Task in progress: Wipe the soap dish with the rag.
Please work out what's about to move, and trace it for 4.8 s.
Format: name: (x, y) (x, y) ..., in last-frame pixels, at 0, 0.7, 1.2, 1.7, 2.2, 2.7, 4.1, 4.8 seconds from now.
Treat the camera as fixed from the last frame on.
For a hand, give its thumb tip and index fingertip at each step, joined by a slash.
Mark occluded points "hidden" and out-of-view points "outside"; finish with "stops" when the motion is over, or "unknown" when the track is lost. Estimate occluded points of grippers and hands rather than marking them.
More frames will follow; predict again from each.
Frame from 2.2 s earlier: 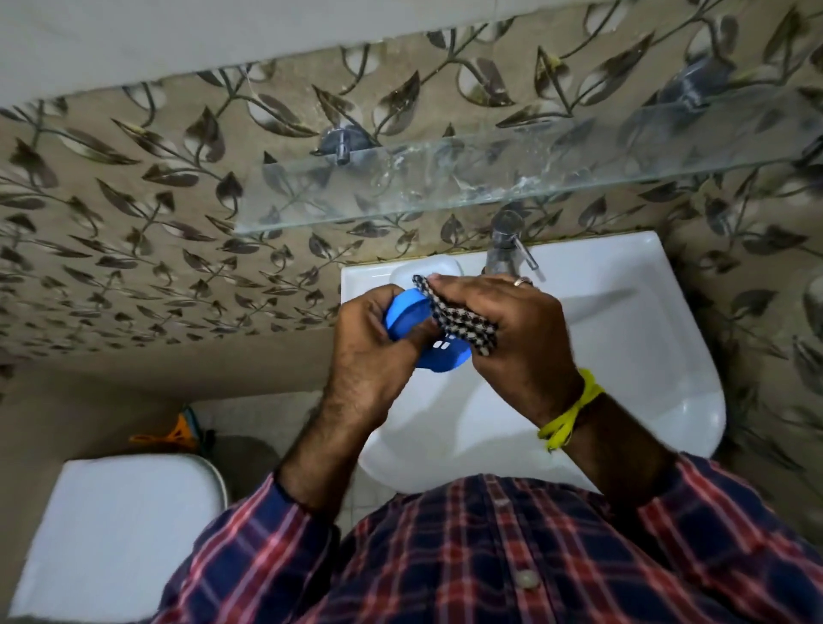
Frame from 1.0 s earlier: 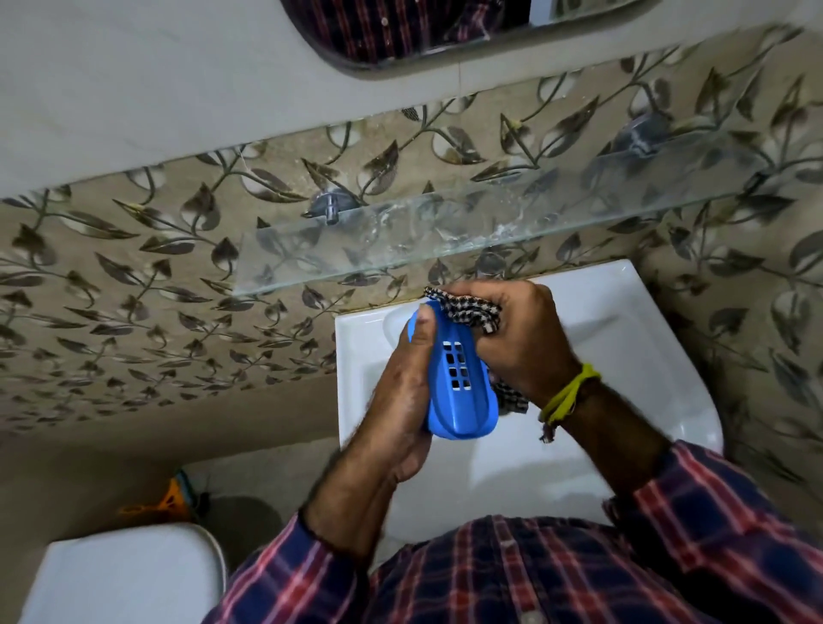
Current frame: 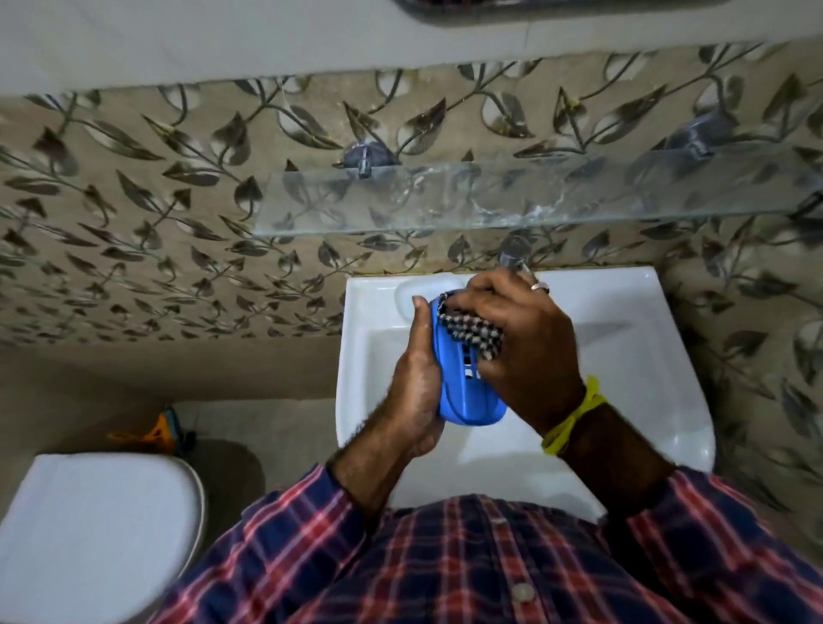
blue slotted soap dish: (464, 363) (436, 330) (424, 333) (435, 339) (445, 369) (433, 357) (423, 323) (442, 352)
black-and-white checkered rag: (473, 331) (451, 384) (459, 387) (456, 362) (465, 345) (479, 341) (449, 388) (479, 389)
left hand: (422, 300)/(479, 314) (398, 278)/(467, 310) (373, 270)/(461, 309) (401, 281)/(464, 310) (413, 304)/(465, 319) (403, 299)/(442, 304) (395, 267)/(424, 295) (416, 302)/(462, 324)
right hand: (476, 335)/(450, 300) (457, 369)/(422, 357) (461, 372)/(434, 368) (463, 347)/(438, 336) (468, 358)/(447, 317) (473, 344)/(458, 322) (462, 391)/(416, 378) (458, 346)/(456, 332)

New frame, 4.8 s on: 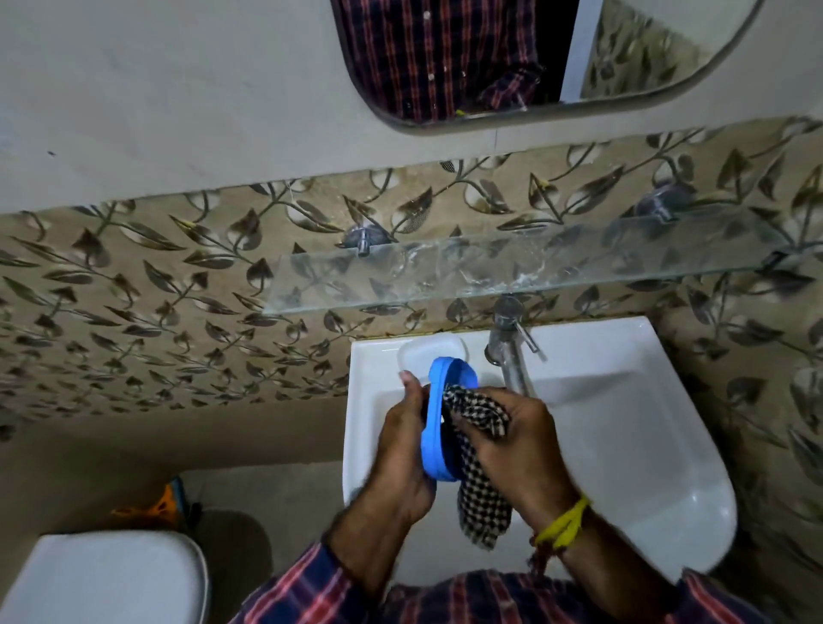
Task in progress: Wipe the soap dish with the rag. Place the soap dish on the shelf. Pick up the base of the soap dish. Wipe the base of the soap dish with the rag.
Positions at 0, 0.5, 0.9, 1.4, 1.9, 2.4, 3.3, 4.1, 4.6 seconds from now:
blue slotted soap dish: (444, 418) (432, 414) (432, 437) (445, 358) (463, 269) (475, 259) (464, 258) stops
black-and-white checkered rag: (480, 457) (431, 454) (473, 441) (531, 465) (552, 449) (532, 416) (528, 433) (532, 436) (510, 477)
white soap dish base: (428, 352) (428, 352) (428, 352) (428, 352) (428, 352) (428, 352) (428, 352) (484, 410) (487, 449)
left hand: (415, 372)/(461, 389) (395, 376)/(431, 365) (443, 409)/(429, 367) (438, 312)/(436, 294) (468, 232)/(471, 226) (488, 222)/(498, 210) (444, 390)/(406, 333) (474, 447)/(452, 368) (470, 394)/(478, 377)
right hand: (456, 413)/(454, 399) (435, 453)/(412, 433) (455, 430)/(444, 434) (506, 416)/(513, 406) (528, 391)/(543, 390) (511, 362)/(524, 362) (499, 389)/(512, 379) (501, 412)/(503, 399) (473, 420)/(474, 409)

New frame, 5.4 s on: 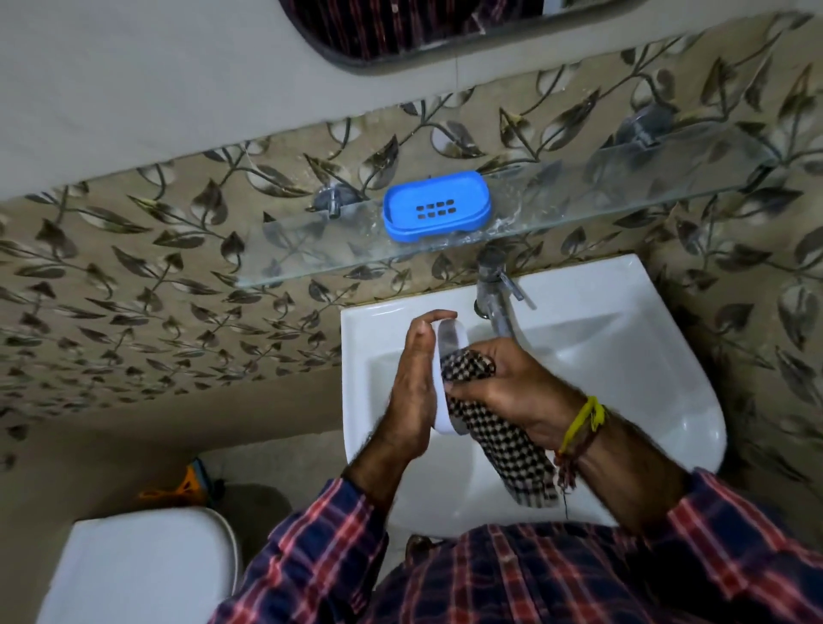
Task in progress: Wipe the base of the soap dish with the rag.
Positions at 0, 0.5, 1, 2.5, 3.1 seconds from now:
black-and-white checkered rag: (495, 427) (490, 438) (487, 408) (482, 428) (449, 404)
white soap dish base: (447, 373) (437, 353) (448, 335) (422, 358) (411, 352)
left hand: (439, 320)/(458, 318) (419, 301)/(444, 301) (443, 314)/(449, 287) (392, 303)/(430, 320) (374, 296)/(418, 319)
right hand: (449, 387)/(450, 388) (426, 410)/(437, 409) (441, 366)/(443, 365) (424, 388)/(422, 381) (426, 420)/(427, 408)

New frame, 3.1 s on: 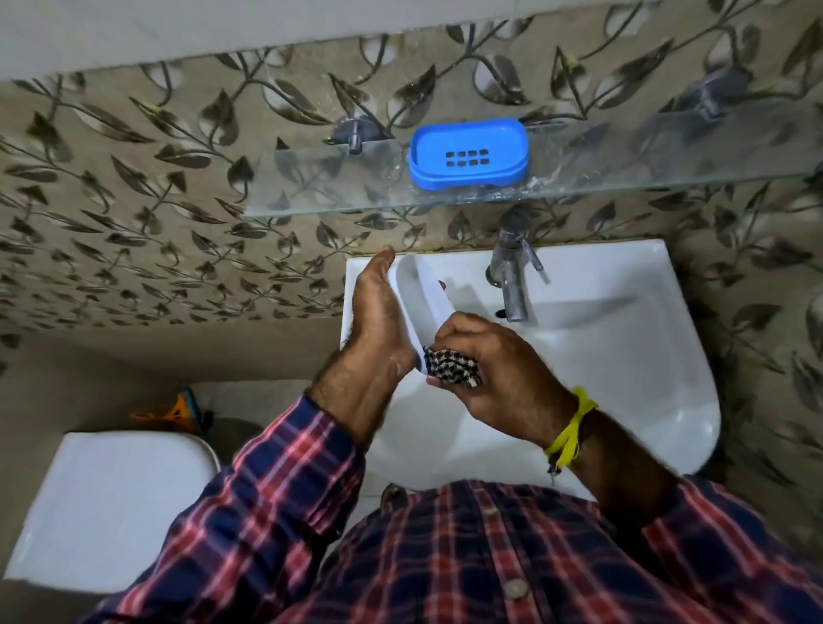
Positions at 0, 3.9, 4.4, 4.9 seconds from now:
black-and-white checkered rag: (454, 367) (433, 298) (443, 339) (515, 372)
right hand: (429, 380)/(431, 368) (417, 295)/(419, 287) (448, 341)/(428, 328) (488, 342)/(469, 314)

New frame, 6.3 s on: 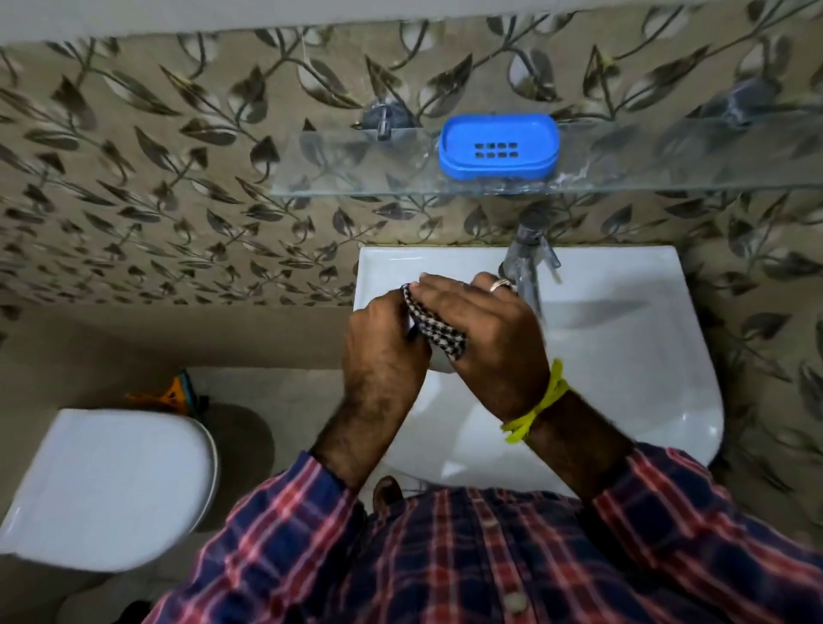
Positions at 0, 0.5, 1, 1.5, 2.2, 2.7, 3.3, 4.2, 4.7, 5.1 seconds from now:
black-and-white checkered rag: (437, 327) (469, 326) (486, 335) (443, 326) (489, 329) (483, 344) (444, 346) (426, 394) (421, 342) (456, 351)
white soap dish base: (428, 345) (429, 338) (432, 332) (431, 357) (434, 311) (428, 289) (438, 370) (397, 319) (402, 329) (404, 342)
left hand: (409, 317)/(418, 316) (414, 320)/(411, 316) (412, 332)/(409, 318) (420, 314)/(410, 299) (446, 305)/(393, 299) (382, 265)/(429, 277) (413, 304)/(458, 303) (359, 273)/(413, 270) (377, 269)/(436, 280) (420, 345)/(425, 289)
right hand: (424, 302)/(417, 284) (479, 320)/(455, 287) (488, 317)/(468, 282) (444, 318)/(427, 281) (491, 295)/(494, 275) (487, 320)/(489, 294) (450, 343)/(424, 314) (430, 383)/(405, 365) (432, 331)/(407, 309) (466, 334)/(438, 303)

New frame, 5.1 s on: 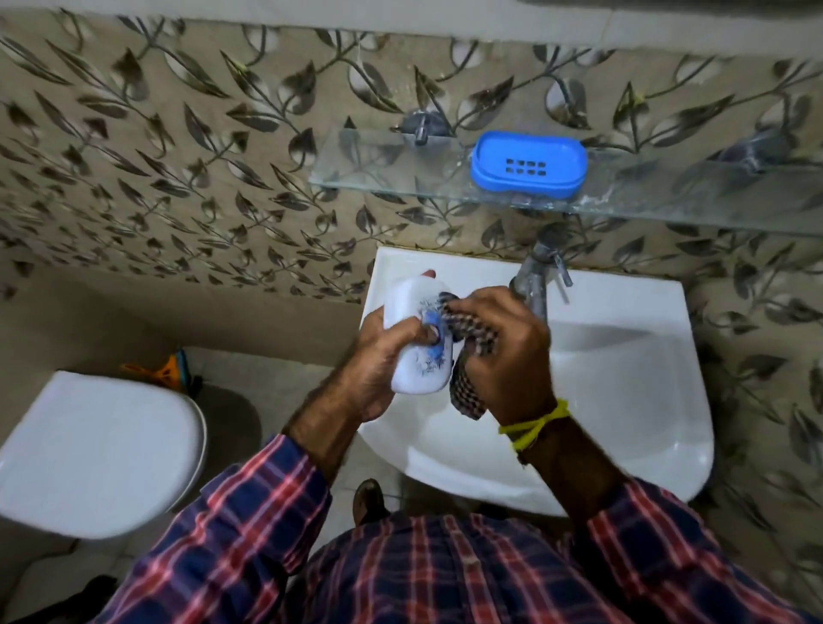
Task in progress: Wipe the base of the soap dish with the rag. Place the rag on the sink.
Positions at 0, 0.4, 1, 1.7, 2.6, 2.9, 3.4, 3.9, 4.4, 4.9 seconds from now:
black-and-white checkered rag: (469, 347) (446, 314) (466, 327) (440, 362) (557, 420) (513, 397) (420, 266) (432, 283) stops
white soap dish base: (419, 335) (425, 351) (438, 347) (427, 320) (416, 359) (391, 367) (313, 338) (392, 334) (426, 319) (436, 215)
left hand: (434, 338)/(444, 287) (442, 356)/(448, 337) (421, 280)/(458, 306) (414, 267)/(450, 293) (425, 319)/(421, 313) (400, 339)/(392, 325) (288, 301)/(297, 301) (371, 303)/(395, 311) (395, 271)/(454, 300) (437, 167)/(460, 192)
right hand: (479, 333)/(456, 300) (442, 318)/(421, 286) (476, 340)/(453, 295) (457, 359)/(423, 328) (564, 381)/(580, 386) (524, 360)/(530, 370) (449, 240)/(446, 244) (475, 310)/(485, 299) (547, 251)/(558, 231) (525, 174)/(558, 118)

